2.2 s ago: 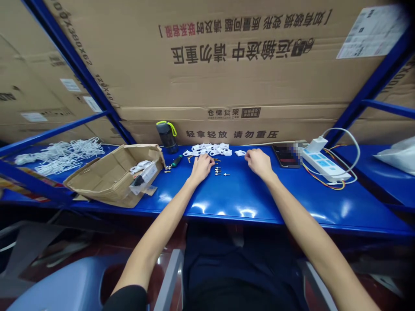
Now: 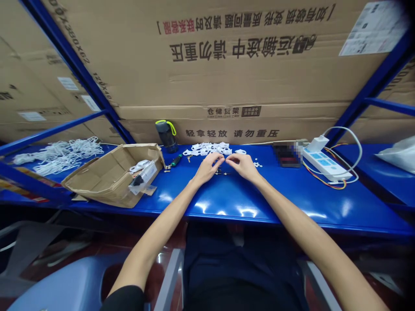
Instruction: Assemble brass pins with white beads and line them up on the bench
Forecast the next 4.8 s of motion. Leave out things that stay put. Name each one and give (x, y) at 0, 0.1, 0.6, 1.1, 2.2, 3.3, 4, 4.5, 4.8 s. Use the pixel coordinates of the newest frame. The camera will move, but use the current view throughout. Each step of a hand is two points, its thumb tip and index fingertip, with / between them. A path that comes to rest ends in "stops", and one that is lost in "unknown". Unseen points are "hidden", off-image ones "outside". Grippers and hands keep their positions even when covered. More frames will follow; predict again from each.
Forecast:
right hand: (227, 161)/(225, 163) (228, 161)/(226, 163) (228, 162)/(226, 164) (229, 158)/(227, 159) stops

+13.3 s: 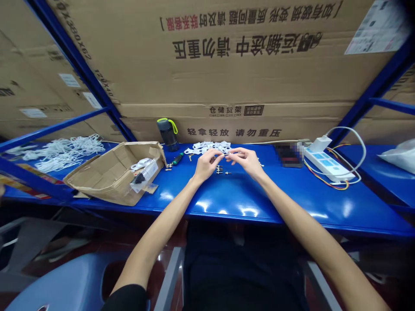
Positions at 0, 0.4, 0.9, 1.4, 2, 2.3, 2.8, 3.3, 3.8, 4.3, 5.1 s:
brass pin: (225, 155) (227, 156) (225, 156) (225, 155) (231, 158) (231, 159) (229, 164) (227, 170) stops
left hand: (224, 157)/(223, 156) (224, 158)/(224, 157) (225, 157)/(224, 157) (226, 156)/(226, 156) (230, 160)/(232, 160) (229, 161)/(232, 160) (225, 155)/(227, 155) (211, 153)/(212, 155) (213, 157)/(213, 156) (215, 159)/(216, 157) (214, 158)/(213, 159)
right hand: (228, 155)/(228, 154) (229, 155)/(228, 155) (228, 156)/(229, 156) (228, 156)/(230, 155) (231, 159)/(231, 161) (232, 160)/(231, 161) (232, 164)/(230, 166) (228, 170)/(228, 171) (241, 160)/(238, 161) (254, 161)/(252, 161) (255, 160)/(253, 162)

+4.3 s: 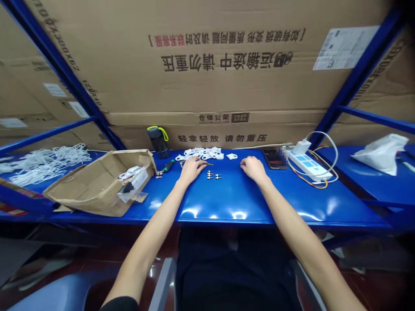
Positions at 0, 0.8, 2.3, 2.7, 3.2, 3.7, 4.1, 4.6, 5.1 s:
brass pin: hidden (206, 165) (216, 162) stops
left hand: (206, 165)/(207, 163) (205, 164)/(205, 165) (216, 166)/(218, 160) (217, 166)/(218, 160) (217, 164)/(218, 164) stops
right hand: (243, 166)/(242, 166) (245, 165)/(243, 166) (219, 163)/(218, 163) (219, 162)/(218, 162) (220, 161)/(219, 161) (221, 160)/(220, 158) (221, 161)/(220, 159) (221, 162)/(221, 161) (222, 163)/(221, 163)

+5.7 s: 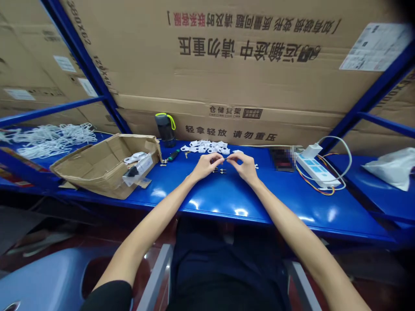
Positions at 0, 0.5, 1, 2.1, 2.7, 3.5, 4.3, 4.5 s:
brass pin: (225, 159) (225, 159) (224, 160) (224, 159) (224, 159) (224, 162) (222, 167) (222, 166)
left hand: (224, 160)/(224, 162) (225, 160)/(224, 162) (225, 160)/(224, 163) (223, 160)/(223, 161) (222, 161)/(225, 160) (220, 160)/(222, 159) (211, 156)/(213, 157) (210, 157)/(214, 157)

